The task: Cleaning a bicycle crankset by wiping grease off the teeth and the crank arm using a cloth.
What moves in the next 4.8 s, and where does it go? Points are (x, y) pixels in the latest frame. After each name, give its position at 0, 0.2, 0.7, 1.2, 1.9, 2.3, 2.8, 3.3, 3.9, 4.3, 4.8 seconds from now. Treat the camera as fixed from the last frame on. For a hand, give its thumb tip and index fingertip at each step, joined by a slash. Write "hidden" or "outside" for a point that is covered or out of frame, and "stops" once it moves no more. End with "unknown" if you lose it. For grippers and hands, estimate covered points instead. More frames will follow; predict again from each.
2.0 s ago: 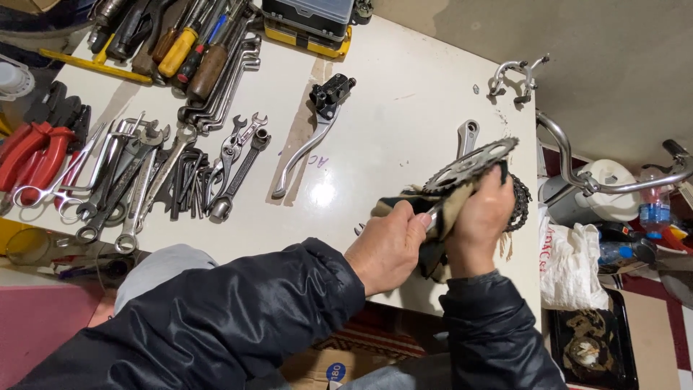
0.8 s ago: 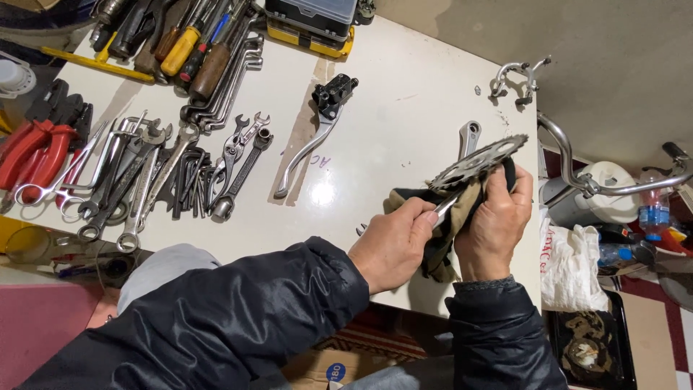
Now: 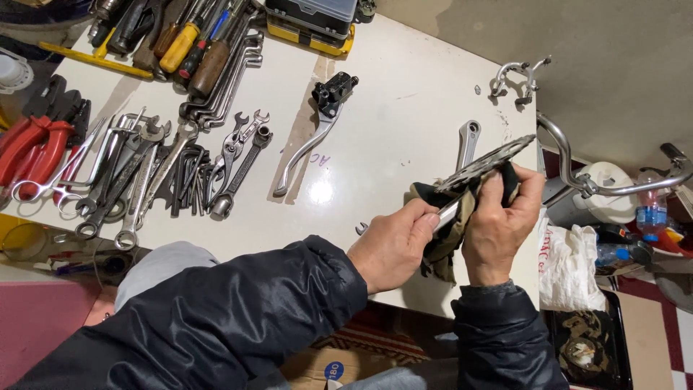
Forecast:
left hand: (432, 217)/(437, 224) (433, 220)/(437, 225) (430, 232)/(433, 229) stops
right hand: (498, 173)/(499, 173) (500, 172)/(503, 174) (498, 180)/(489, 168) (500, 185)/(491, 179) (498, 182)/(497, 183) (505, 176)/(493, 171) (506, 185)/(492, 181) (534, 175)/(507, 166) (495, 187)/(484, 181) (486, 174)/(499, 182) (493, 172)/(494, 169)

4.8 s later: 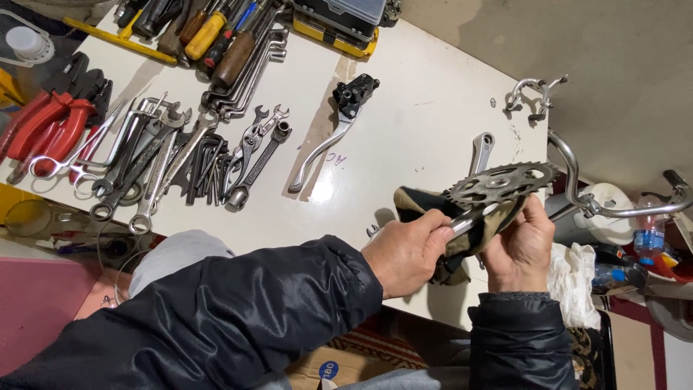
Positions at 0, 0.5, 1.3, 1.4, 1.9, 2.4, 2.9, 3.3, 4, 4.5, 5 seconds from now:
camouflage cloth: (463, 242) (476, 231) (475, 245) (474, 243) (470, 242) (469, 240) (472, 241) (467, 238) (462, 236) (460, 238) (455, 234)
left hand: (449, 233)/(448, 232) (450, 230)/(450, 239) (451, 231)/(457, 234) (453, 230)/(457, 238) (447, 228)/(454, 231) (447, 229)/(452, 230) (448, 229)/(454, 230) (441, 227)/(445, 235) (441, 225)/(447, 231) (442, 227)/(445, 233) (435, 221)/(438, 229)
right hand: (511, 183)/(512, 180) (516, 192)/(525, 218) (537, 191)/(518, 196) (520, 192)/(513, 197) (519, 189)/(499, 176) (517, 190)/(510, 184) (521, 188)/(507, 182) (513, 186)/(506, 195) (498, 199)/(510, 196) (515, 189)/(516, 199) (490, 190)/(503, 186)

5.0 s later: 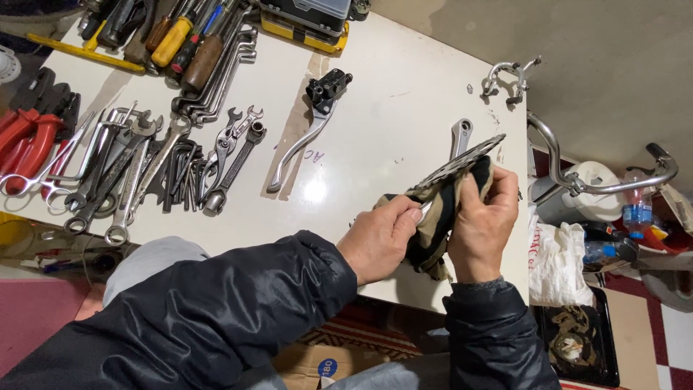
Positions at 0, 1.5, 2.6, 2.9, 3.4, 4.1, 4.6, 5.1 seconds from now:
silver crankset with toothed chainring: (447, 174) (451, 153) (417, 135) (444, 163) (426, 154) (443, 166) (456, 176) (493, 181)
camouflage cloth: (435, 222) (454, 206) (439, 220) (440, 220) (439, 216) (422, 237) (422, 237) (413, 236)
left hand: (413, 211)/(418, 218) (420, 193)/(418, 210) (380, 157)/(402, 183) (403, 181)/(418, 210) (397, 175)/(401, 196) (407, 190)/(408, 206) (411, 196)/(411, 215) (402, 209)/(375, 181)
right hand: (465, 175)/(478, 170) (490, 158)/(478, 156) (483, 168)/(475, 173) (480, 165)/(476, 174) (463, 169)/(463, 170) (519, 170)/(464, 160) (472, 178)/(470, 157) (512, 179)/(517, 149)

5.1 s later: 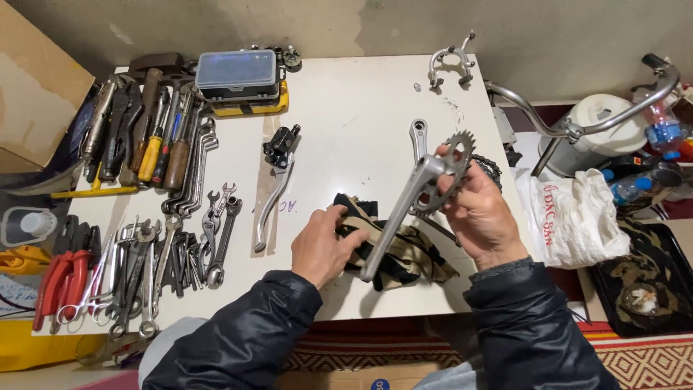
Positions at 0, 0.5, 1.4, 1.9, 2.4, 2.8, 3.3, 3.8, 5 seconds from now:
silver crankset with toothed chainring: (426, 184) (422, 195) (398, 208) (394, 212) (393, 223) (386, 231) (376, 241) (385, 234) (389, 234)
camouflage cloth: (392, 249) (358, 213) (378, 234) (376, 247) (383, 241) (375, 236) (363, 236) (375, 225) (377, 229)
left hand: (367, 231)/(342, 211) (335, 184)/(338, 171) (375, 218)/(369, 181) (370, 203)/(390, 218) (375, 215)/(373, 187) (367, 207)/(374, 205) (358, 210)/(364, 201) (367, 223)/(377, 195) (366, 220)/(379, 204)
right hand: (438, 179)/(439, 147) (431, 190)/(437, 159) (381, 208)/(391, 172) (384, 204)/(392, 183) (379, 211)/(388, 183) (375, 225)/(376, 195) (369, 236)/(372, 200) (369, 226)/(370, 192) (376, 226)/(377, 198)

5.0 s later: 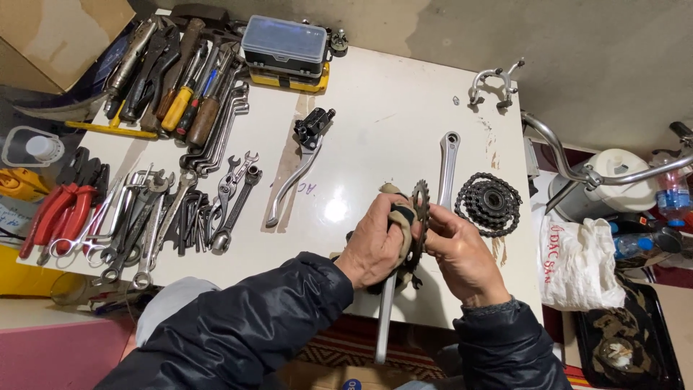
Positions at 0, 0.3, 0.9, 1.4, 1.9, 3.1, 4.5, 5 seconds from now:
silver crankset with toothed chainring: (414, 236) (407, 240) (408, 240) (445, 197) (447, 198) (459, 191) (492, 179) (483, 184)
camouflage cloth: (400, 230) (396, 229) (394, 232) (403, 264) (404, 280) (404, 271) (403, 268) (398, 267)
left hand: (393, 218)/(409, 205) (387, 215)/(392, 215) (395, 214)/(406, 207) (409, 244)/(423, 241) (408, 222)/(419, 247) (407, 230)/(409, 242) (411, 234)/(422, 216) (402, 226)/(402, 237)
right hand: (403, 226)/(407, 199) (392, 239)/(400, 198) (397, 231)/(404, 197) (458, 192)/(461, 175) (458, 189)/(462, 174) (472, 181)/(485, 170) (525, 176)/(521, 166) (508, 179)/(506, 176)

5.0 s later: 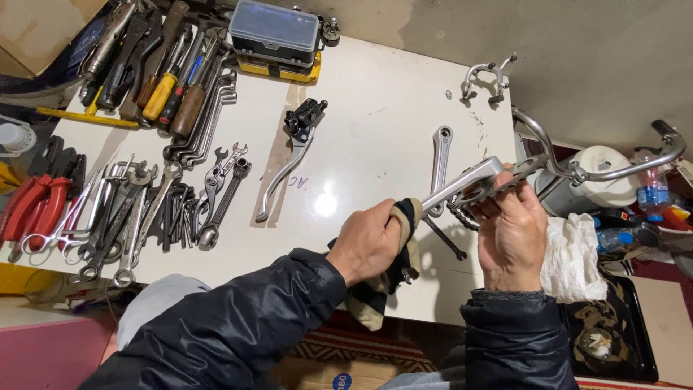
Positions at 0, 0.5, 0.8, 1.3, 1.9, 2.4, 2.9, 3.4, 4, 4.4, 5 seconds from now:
silver crankset with toothed chainring: (479, 179) (479, 176) (479, 172) (483, 172) (451, 188) (474, 174) (485, 170) (468, 187) (477, 173) (468, 175) (471, 171)
camouflage cloth: (393, 262) (385, 275) (382, 262) (397, 257) (378, 268) (393, 259) (396, 256) (379, 264) (391, 254) (381, 278) (386, 262)
left hand: (398, 221)/(397, 231) (409, 207)/(408, 236) (380, 216)/(392, 223) (389, 216)/(399, 231) (370, 217)/(381, 233) (390, 235)/(409, 204) (381, 208)/(398, 214) (366, 211)/(367, 222) (386, 232)/(409, 201) (390, 214)/(397, 234) (387, 223)/(392, 212)
right hand: (504, 174)/(502, 170) (502, 172)/(506, 165) (494, 175)/(513, 154) (516, 167)/(505, 152) (456, 209)/(492, 165) (493, 171)/(500, 163) (504, 171)/(514, 157) (477, 211)/(516, 167) (495, 174)/(500, 167) (475, 182)/(499, 155) (484, 179)/(502, 151)

